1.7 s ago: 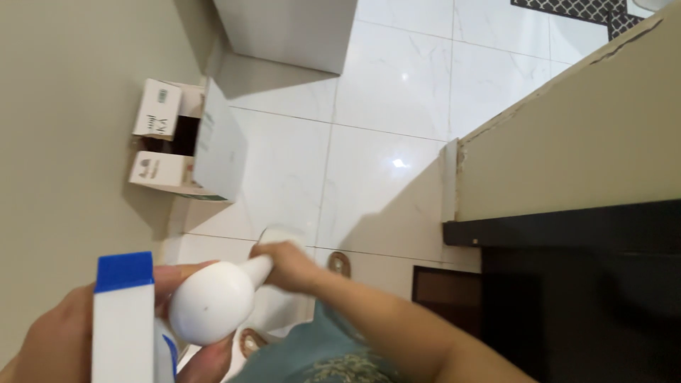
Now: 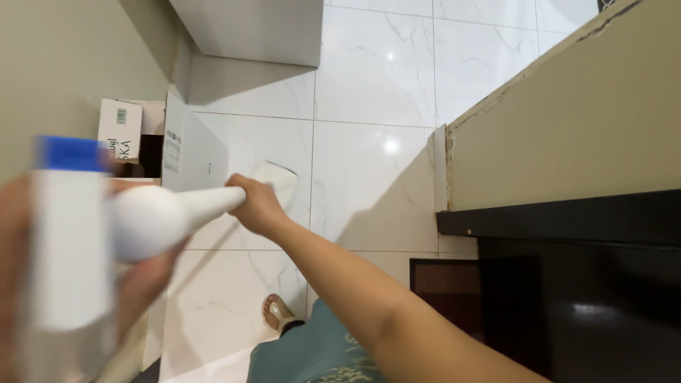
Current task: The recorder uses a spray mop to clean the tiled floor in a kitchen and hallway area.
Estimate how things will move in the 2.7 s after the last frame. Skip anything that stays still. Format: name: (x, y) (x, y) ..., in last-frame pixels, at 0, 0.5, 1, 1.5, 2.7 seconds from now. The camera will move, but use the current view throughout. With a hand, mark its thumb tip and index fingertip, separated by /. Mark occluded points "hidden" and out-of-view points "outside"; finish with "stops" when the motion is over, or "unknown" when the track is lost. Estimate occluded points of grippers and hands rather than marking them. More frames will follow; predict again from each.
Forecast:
white long-handled mop: (218, 201) (299, 196) (400, 150) (407, 111) outside
white spray bottle with blue nozzle: hidden (177, 222) (384, 123) (390, 81) outside
right hand: (231, 208)/(231, 195) (304, 205)/(306, 194) (384, 174)/(383, 160) (398, 131)/(395, 123) (244, 26)/(253, 11)

